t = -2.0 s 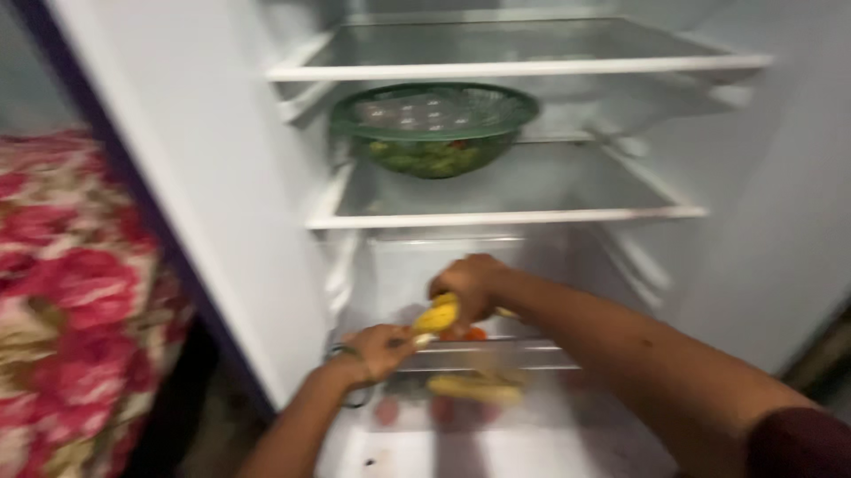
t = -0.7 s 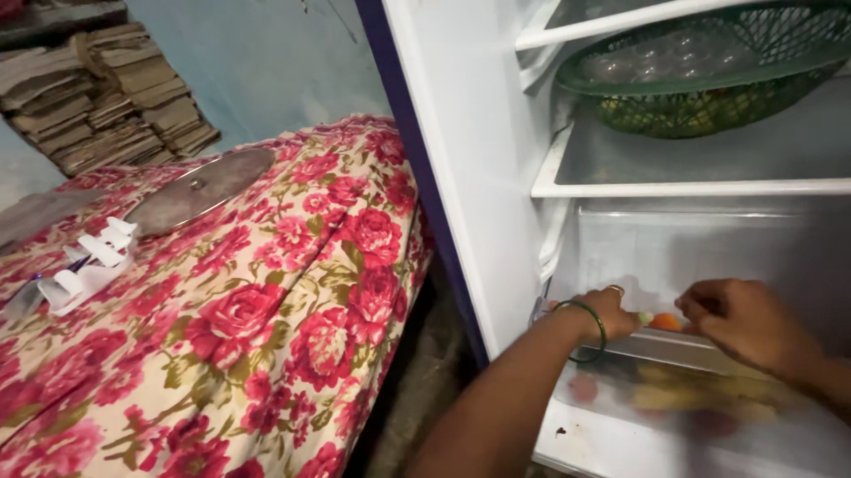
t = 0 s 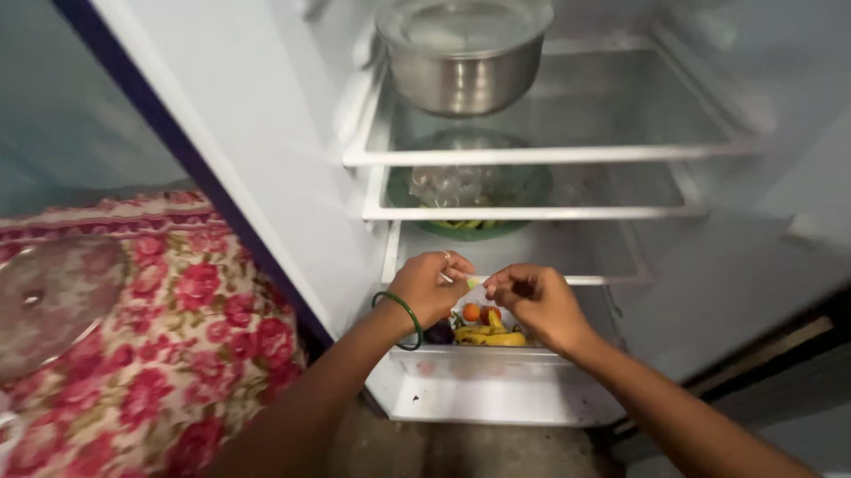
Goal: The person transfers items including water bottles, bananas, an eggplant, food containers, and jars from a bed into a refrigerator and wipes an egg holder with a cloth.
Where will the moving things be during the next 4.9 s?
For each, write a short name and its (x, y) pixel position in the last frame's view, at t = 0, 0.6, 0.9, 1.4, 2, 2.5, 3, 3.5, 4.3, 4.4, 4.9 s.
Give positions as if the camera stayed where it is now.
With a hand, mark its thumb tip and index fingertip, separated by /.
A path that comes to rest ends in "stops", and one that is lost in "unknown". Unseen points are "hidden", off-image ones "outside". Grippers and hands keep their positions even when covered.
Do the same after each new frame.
white plastic egg holder: outside outside outside outside outside outside outside (9, 389) outside outside outside
left hand: (467, 284)/(467, 274) (120, 264)/(151, 250) outside outside (1, 443)/outside (7, 423)/(12, 424) (11, 425)/outside (16, 436)/(15, 429) outside outside outside
right hand: (494, 294)/(486, 294) (137, 251)/(136, 262) outside outside outside outside outside outside/(18, 367) outside outside outside

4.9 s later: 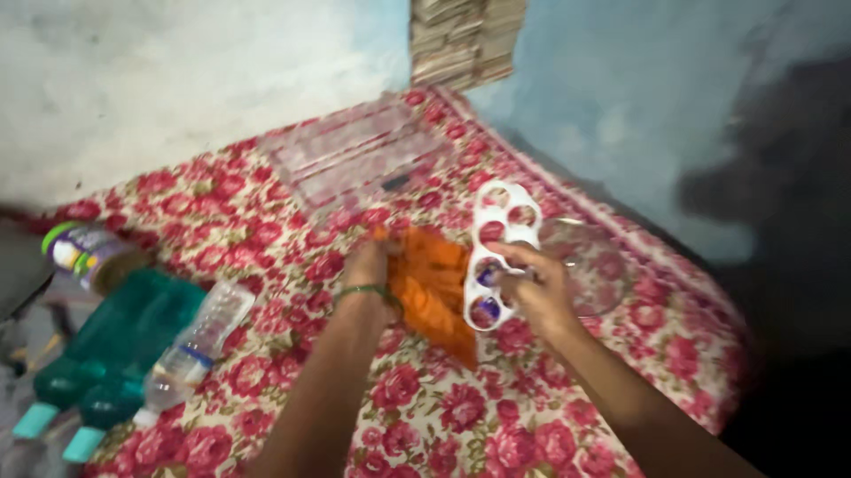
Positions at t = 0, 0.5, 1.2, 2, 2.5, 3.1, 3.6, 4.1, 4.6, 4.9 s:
white plastic egg holder: (499, 252) outside hidden hidden hidden hidden hidden hidden hidden hidden
orange cloth: (428, 285) outside hidden hidden hidden hidden hidden hidden hidden hidden
left hand: (390, 238)/(404, 243) outside unknown
right hand: (500, 285)/(490, 247) outside unknown

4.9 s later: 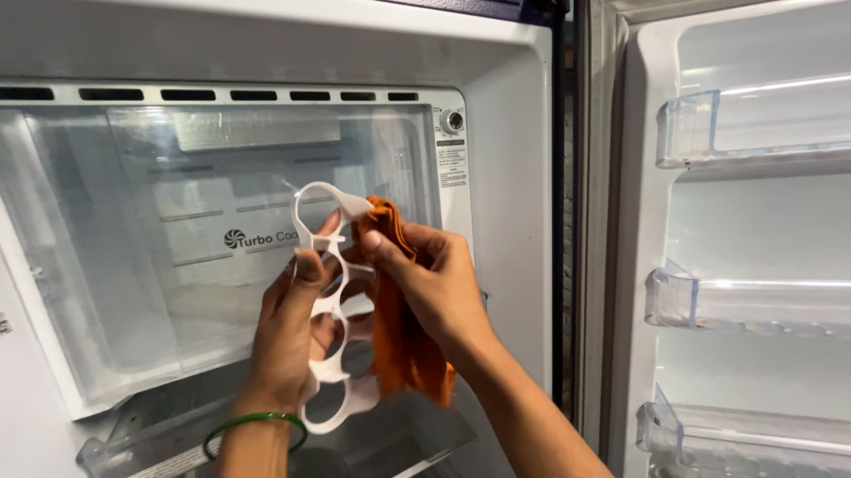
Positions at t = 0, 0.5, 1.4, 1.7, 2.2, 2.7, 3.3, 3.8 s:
white plastic egg holder: (335, 305) (357, 322) (334, 269) (341, 273) (316, 261) (311, 266) (324, 331) (324, 282)
orange cloth: (403, 312) (421, 360) (385, 345) (396, 355) (369, 344) (374, 385) (412, 365) (379, 345)
left hand: (312, 255)/(346, 247) (344, 278)/(361, 262) (317, 231)/(331, 218) (321, 241)/(339, 227) (292, 224)/(312, 232) (276, 222)/(302, 229) (339, 293)/(314, 269) (304, 251)/(283, 259)
right hand: (375, 241)/(366, 236) (389, 281)/(397, 267) (397, 252)/(351, 271) (367, 265)/(370, 264) (350, 264)/(348, 279) (351, 310)/(350, 293) (395, 334)/(374, 295) (381, 274)/(393, 245)

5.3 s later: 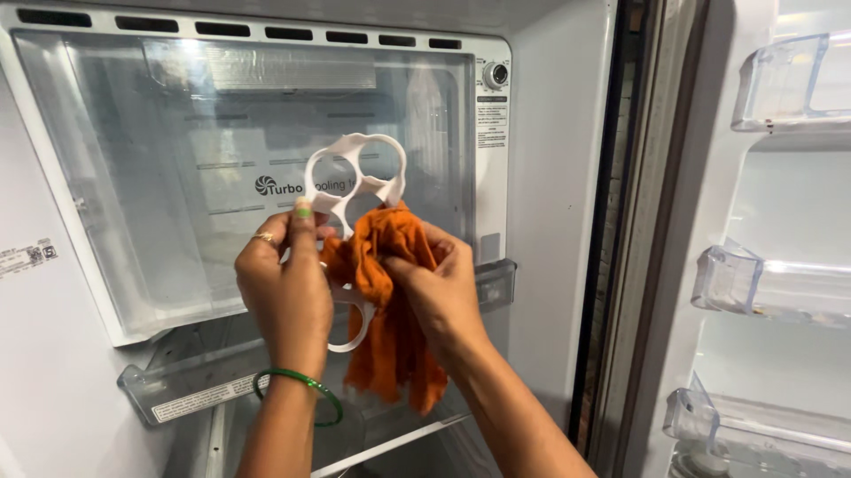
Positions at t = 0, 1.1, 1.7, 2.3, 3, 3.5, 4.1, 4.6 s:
white plastic egg holder: (351, 226) (374, 299) (372, 313) (369, 299) (343, 238) (351, 263) (313, 241) (331, 230)
orange cloth: (392, 299) (424, 313) (455, 336) (441, 319) (367, 336) (398, 359) (389, 360) (415, 392)
left hand: (306, 206)/(330, 222) (328, 271)/(345, 262) (352, 273)/(364, 267) (348, 254)/(365, 260) (301, 240)/(323, 247) (308, 254)/(343, 262) (273, 252)/(299, 229) (289, 227)/(325, 215)
right hand: (388, 254)/(378, 233) (435, 235)/(408, 237) (454, 234)/(441, 258) (444, 205)/(423, 222) (370, 288)/(377, 243) (394, 272)/(375, 294) (383, 313)/(399, 276) (405, 326)/(389, 276)

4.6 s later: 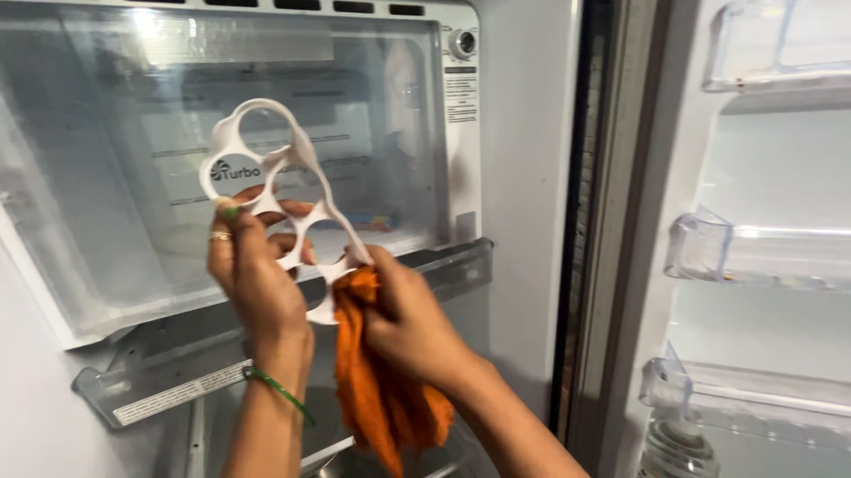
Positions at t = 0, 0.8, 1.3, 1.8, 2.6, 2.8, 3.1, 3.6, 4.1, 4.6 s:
white plastic egg holder: (283, 206) (344, 204) (329, 228) (332, 249) (329, 241) (325, 235) (296, 230) (341, 222) (280, 211) (296, 266)
orange cloth: (382, 372) (388, 305) (384, 334) (381, 348) (381, 351) (369, 360) (360, 360) (371, 313) (318, 293) (430, 289)
left hand: (233, 203)/(276, 189) (295, 227)/(321, 206) (293, 246)/(333, 240) (298, 254)/(335, 256) (290, 251)/(293, 225) (354, 254)/(310, 235) (296, 238)/(332, 245) (326, 250)/(333, 227) (246, 200)/(291, 189) (253, 203)/(289, 188)
right hand: (370, 305)/(350, 254) (378, 252)/(388, 205) (386, 253)/(374, 239) (379, 271)/(360, 240) (381, 270)/(368, 253) (376, 272)/(357, 260) (378, 278)/(359, 248) (376, 246)/(361, 207) (344, 327)/(311, 265) (439, 284)/(427, 250)

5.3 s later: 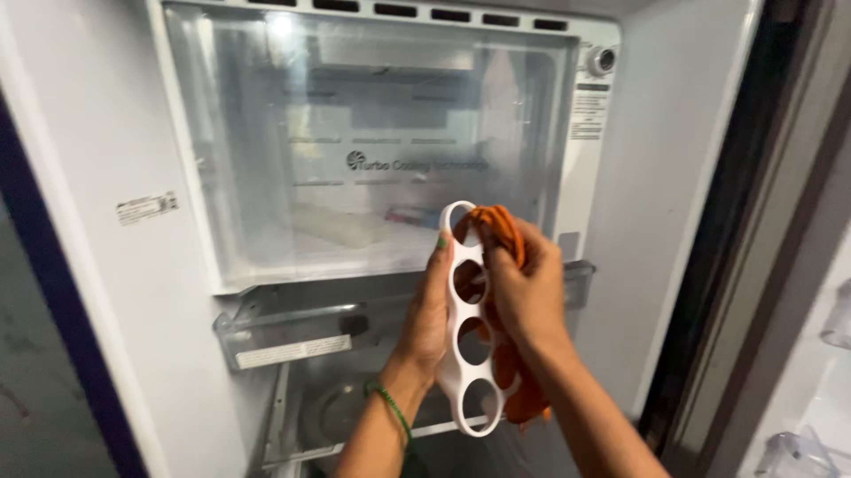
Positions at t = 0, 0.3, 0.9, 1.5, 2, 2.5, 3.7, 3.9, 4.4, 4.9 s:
white plastic egg holder: (473, 316) (476, 324) (472, 291) (453, 242) (526, 270) (499, 284) (550, 325) (551, 335) (593, 325) (608, 297)
orange cloth: (509, 312) (516, 317) (517, 291) (482, 264) (563, 351) (618, 291) (594, 293) (608, 307) (655, 313) (669, 335)
left hand: (438, 243)/(481, 230) (441, 241)/(485, 228) (443, 221)/(470, 193) (441, 198)/(445, 171) (517, 209)/(498, 201) (414, 209)/(492, 189) (523, 226)/(576, 239) (544, 234)/(583, 245) (590, 227)/(620, 229) (614, 213)/(626, 189)
right hand: (491, 239)/(482, 224) (505, 234)/(493, 235) (507, 229)/(499, 210) (491, 294)/(485, 245) (562, 283)/(548, 254) (628, 243)/(605, 249) (587, 238)/(583, 213) (604, 239)/(611, 216) (652, 224)/(644, 202) (676, 214)/(674, 202)

